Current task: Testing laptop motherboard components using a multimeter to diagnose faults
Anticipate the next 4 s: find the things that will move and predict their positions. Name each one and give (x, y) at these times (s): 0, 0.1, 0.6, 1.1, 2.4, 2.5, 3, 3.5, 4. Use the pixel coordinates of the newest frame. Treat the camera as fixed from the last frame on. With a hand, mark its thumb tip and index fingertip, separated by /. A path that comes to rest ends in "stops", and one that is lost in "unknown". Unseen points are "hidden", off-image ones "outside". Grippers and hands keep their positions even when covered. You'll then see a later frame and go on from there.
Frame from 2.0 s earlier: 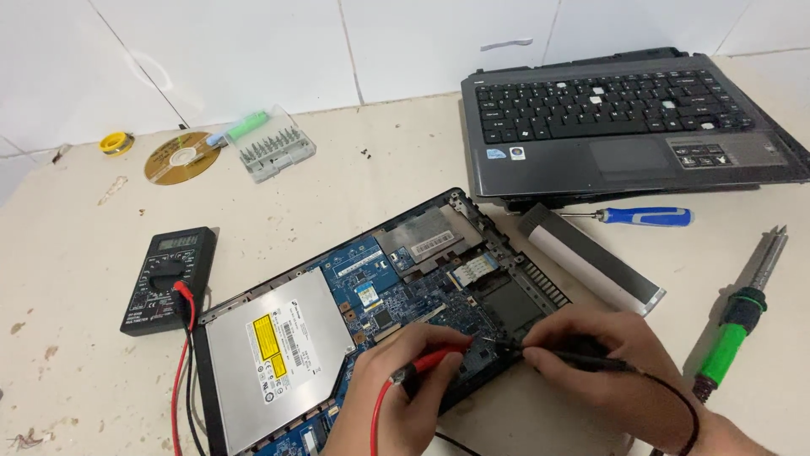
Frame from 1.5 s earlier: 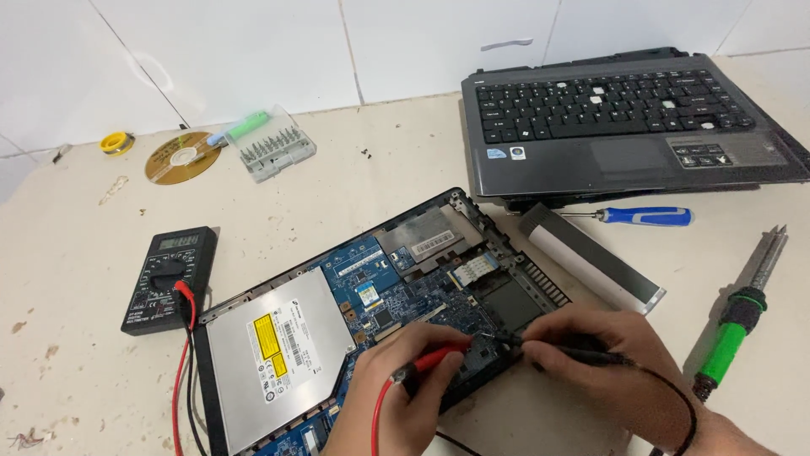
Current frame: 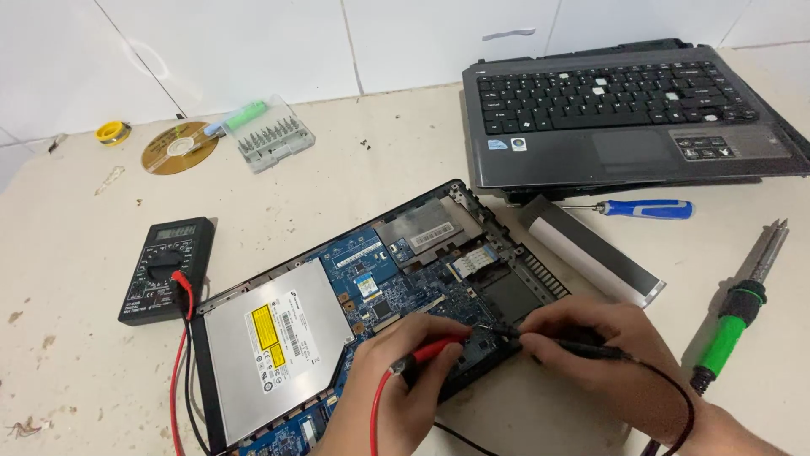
red multimeter probe: (430, 350) (430, 350) (431, 350) (432, 351) (418, 337) (415, 329) (426, 338) stops
black multimeter probe: (559, 345) (559, 346) (558, 347) (560, 347) (557, 315) (557, 316) (553, 327) stops
left hand: (457, 345)/(471, 333) (457, 345)/(472, 335) (457, 344)/(474, 332) (457, 347)/(473, 335) (447, 329)/(461, 314) (443, 322)/(455, 310) (452, 334)/(463, 315) stops
right hand: (526, 341)/(520, 335) (528, 340)/(518, 336) (528, 346)/(516, 337) (527, 346)/(518, 336) (522, 304)/(516, 308) (520, 306)/(512, 300) (511, 318)/(520, 328) (514, 326)/(519, 334) (515, 324)/(520, 333)

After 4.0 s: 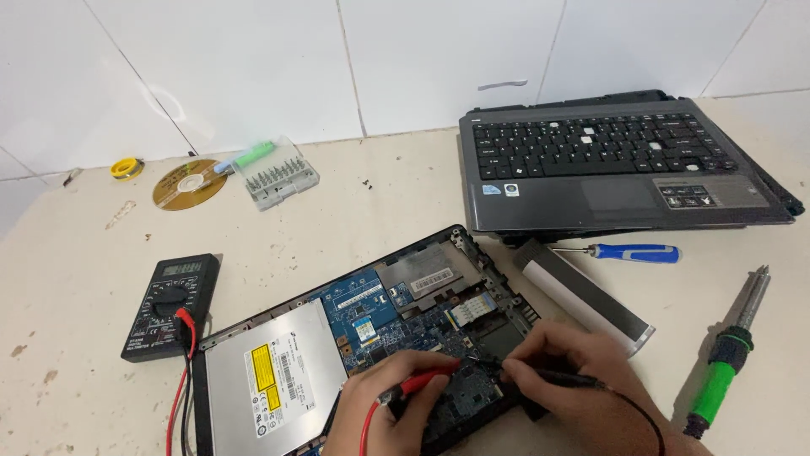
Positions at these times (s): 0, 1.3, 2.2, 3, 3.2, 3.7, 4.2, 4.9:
red multimeter probe: (419, 380) (421, 383) (458, 387) (419, 387) stops
black multimeter probe: (542, 374) (538, 375) (530, 360) stops
left hand: (444, 376)/(458, 364) (444, 379)/(456, 360) (452, 406)/(468, 399) (442, 378)/(455, 363) (439, 373)/(451, 360) (446, 379)/(457, 366) stops
right hand: (507, 367)/(512, 375) (507, 367)/(510, 371) (489, 343)/(510, 365) (494, 334)/(527, 353) stops

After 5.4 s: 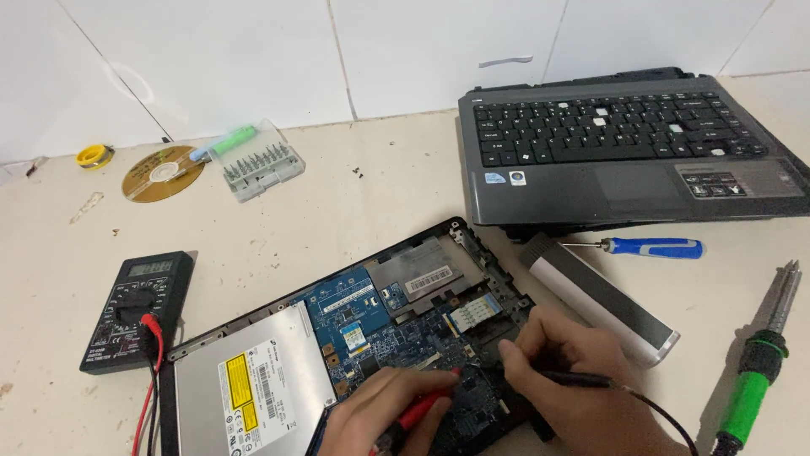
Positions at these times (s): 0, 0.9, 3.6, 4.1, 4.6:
red multimeter probe: (419, 410) (422, 413) (387, 412) (420, 398) (417, 403)
left hand: (445, 398)/(460, 380) (447, 403)/(462, 382) (422, 379)/(451, 359) (444, 398)/(451, 349) (445, 397)/(455, 367)

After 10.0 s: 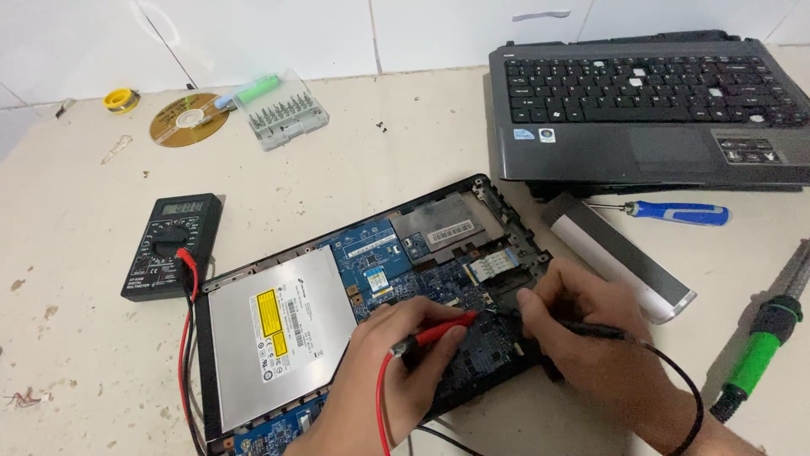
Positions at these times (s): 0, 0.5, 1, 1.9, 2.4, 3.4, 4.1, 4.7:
left hand: (463, 332)/(466, 315) (450, 317)/(443, 326) (455, 318)/(453, 318) stops
right hand: (522, 293)/(544, 325) (509, 302)/(532, 329) stops

